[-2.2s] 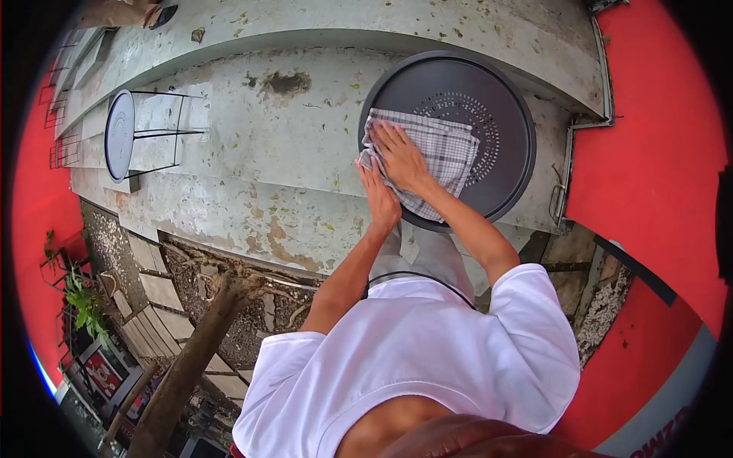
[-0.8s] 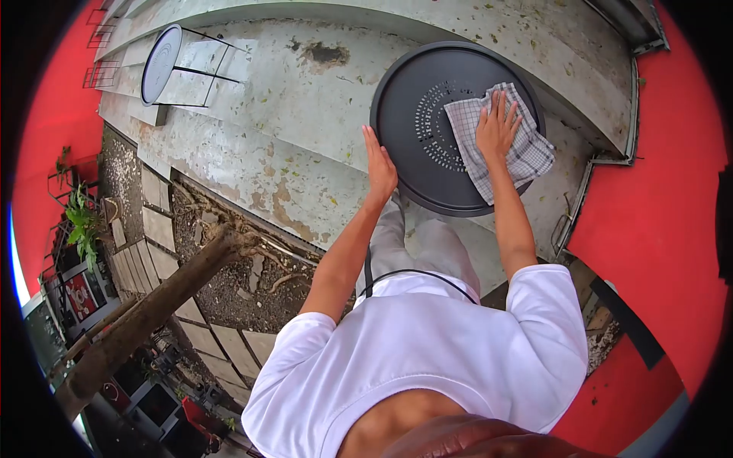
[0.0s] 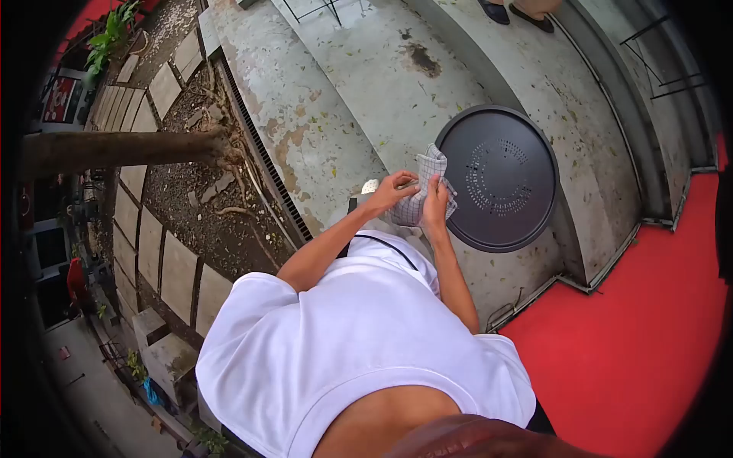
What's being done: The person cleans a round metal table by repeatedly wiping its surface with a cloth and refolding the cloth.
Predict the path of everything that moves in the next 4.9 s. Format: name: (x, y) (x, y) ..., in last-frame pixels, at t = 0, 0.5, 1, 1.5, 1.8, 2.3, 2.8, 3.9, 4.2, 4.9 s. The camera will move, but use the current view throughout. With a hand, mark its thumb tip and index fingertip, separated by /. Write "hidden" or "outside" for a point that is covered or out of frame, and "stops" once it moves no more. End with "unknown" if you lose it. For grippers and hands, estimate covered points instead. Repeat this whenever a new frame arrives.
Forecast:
grey and white checked cloth: (421, 192) (307, 128) (246, 109) (230, 44) (237, 26) outside outside outside outside outside
left hand: (416, 190)/(414, 172) (298, 145)/(309, 145) (232, 107)/(242, 106) (212, 36)/(219, 38) (214, 15)/(221, 16) outside outside outside stops
right hand: (436, 173)/(423, 185) (323, 97)/(321, 102) (260, 80)/(267, 101) (252, 27)/(249, 40) (274, 15)/(274, 24) outside/(236, 6) outside outside outside outside

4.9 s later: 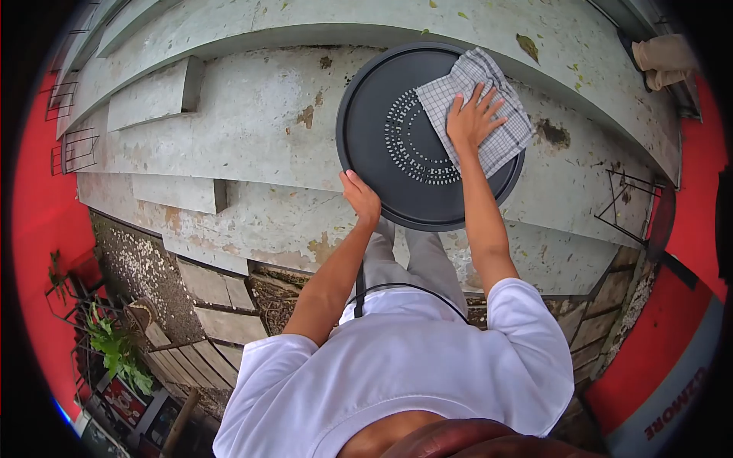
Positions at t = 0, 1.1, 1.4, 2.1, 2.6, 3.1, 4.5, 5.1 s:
grey and white checked cloth: (475, 112) (421, 173) (463, 137) (451, 166) (448, 111) (451, 111) (440, 173) (423, 174)
right hand: (461, 95)/(484, 83) (393, 186)/(395, 157) (441, 125)/(468, 107) (463, 150)/(500, 155) (438, 80)/(468, 65) (445, 80)/(478, 72) (428, 157)/(454, 134) (393, 174)/(414, 142)

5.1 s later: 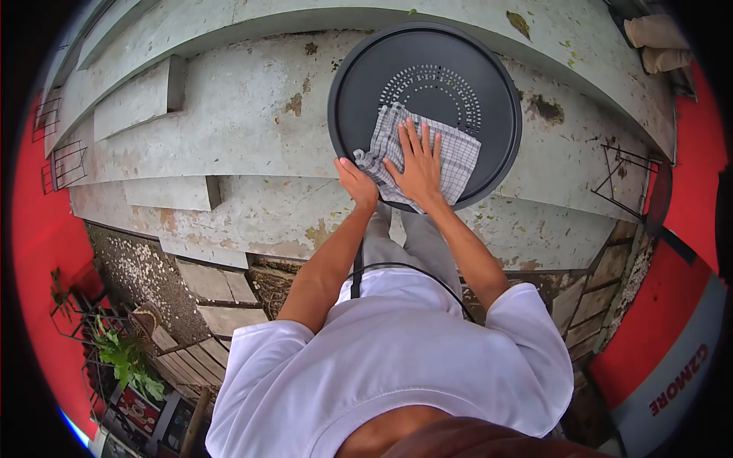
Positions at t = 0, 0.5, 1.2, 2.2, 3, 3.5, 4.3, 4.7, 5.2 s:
grey and white checked cloth: (419, 157) (429, 157) (429, 164) (439, 151) (443, 76) (365, 108) (479, 119) (369, 124) (376, 123)
right hand: (389, 159)/(409, 125) (400, 156)/(422, 122) (403, 162)/(430, 129) (434, 133)/(465, 115) (440, 47)/(455, 29) (335, 105)/(323, 83) (497, 99)/(521, 93) (341, 127)/(325, 102) (341, 120)/(344, 91)

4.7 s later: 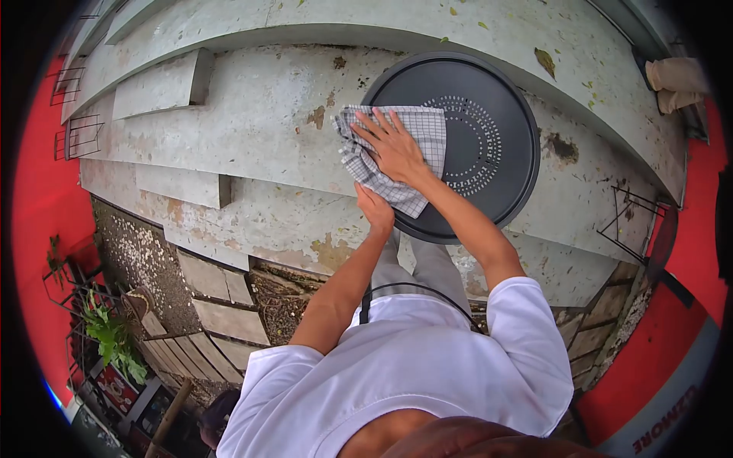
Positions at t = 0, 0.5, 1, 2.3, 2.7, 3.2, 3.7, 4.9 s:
grey and white checked cloth: (394, 152) (401, 152) (457, 116) (409, 186) (477, 179) (452, 186) (444, 197) (519, 363)
left hand: (364, 181)/(369, 182) (364, 180)/(367, 176) (363, 181)/(370, 184) (362, 183)/(371, 179) (362, 183)/(372, 185) (363, 182)/(373, 185) (365, 184)/(373, 184) (520, 360)/(521, 353)
right hand: (366, 151)/(353, 125) (367, 144)/(373, 115) (459, 89)/(467, 69) (377, 179)/(366, 162) (456, 153)/(472, 129) (440, 162)/(444, 139) (430, 183)/(437, 160) (530, 379)/(531, 357)

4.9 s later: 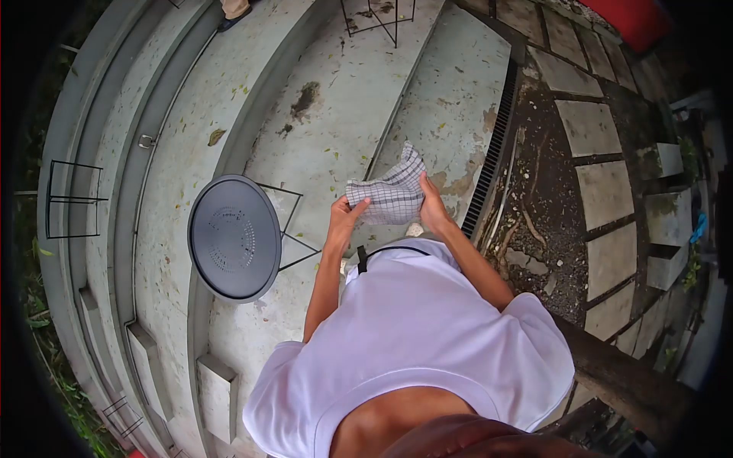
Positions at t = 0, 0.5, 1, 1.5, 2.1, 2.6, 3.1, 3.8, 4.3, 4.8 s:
grey and white checked cloth: (389, 194) (450, 128) (461, 39) outside outside outside outside outside outside outside
left hand: (369, 200)/(369, 194) (436, 106)/(438, 98) (443, 6)/(444, 10) outside outside outside outside stops
right hand: (424, 170)/(406, 168) (493, 129)/(460, 133) (501, 54)/(492, 56) (500, 1)/(501, 4) outside outside outside outside outside outside

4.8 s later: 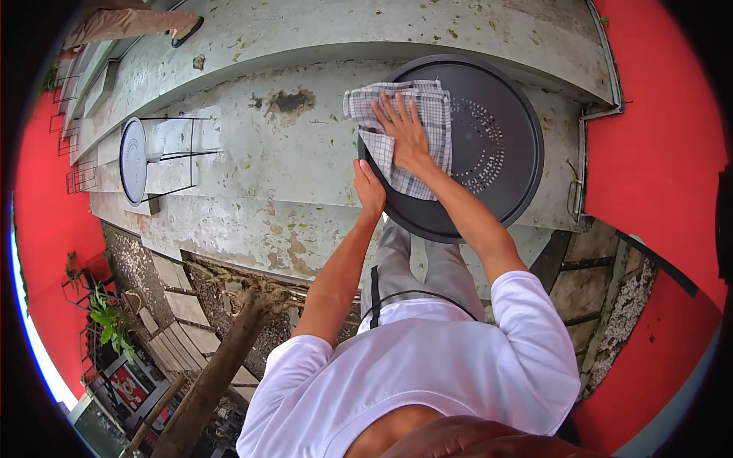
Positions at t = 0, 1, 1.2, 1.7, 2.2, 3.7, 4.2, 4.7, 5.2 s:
grey and white checked cloth: (404, 133) (502, 185) (502, 139) (438, 204) (444, 109) (408, 147) (499, 189) (435, 109) (486, 197)
right hand: (383, 140)/(376, 103) (498, 167)/(526, 158) (484, 116)/(513, 103) (424, 218)/(416, 186) (426, 100)/(424, 75) (381, 142)/(377, 118) (505, 173)/(525, 160) (418, 91)/(424, 69) (468, 210)/(470, 181)

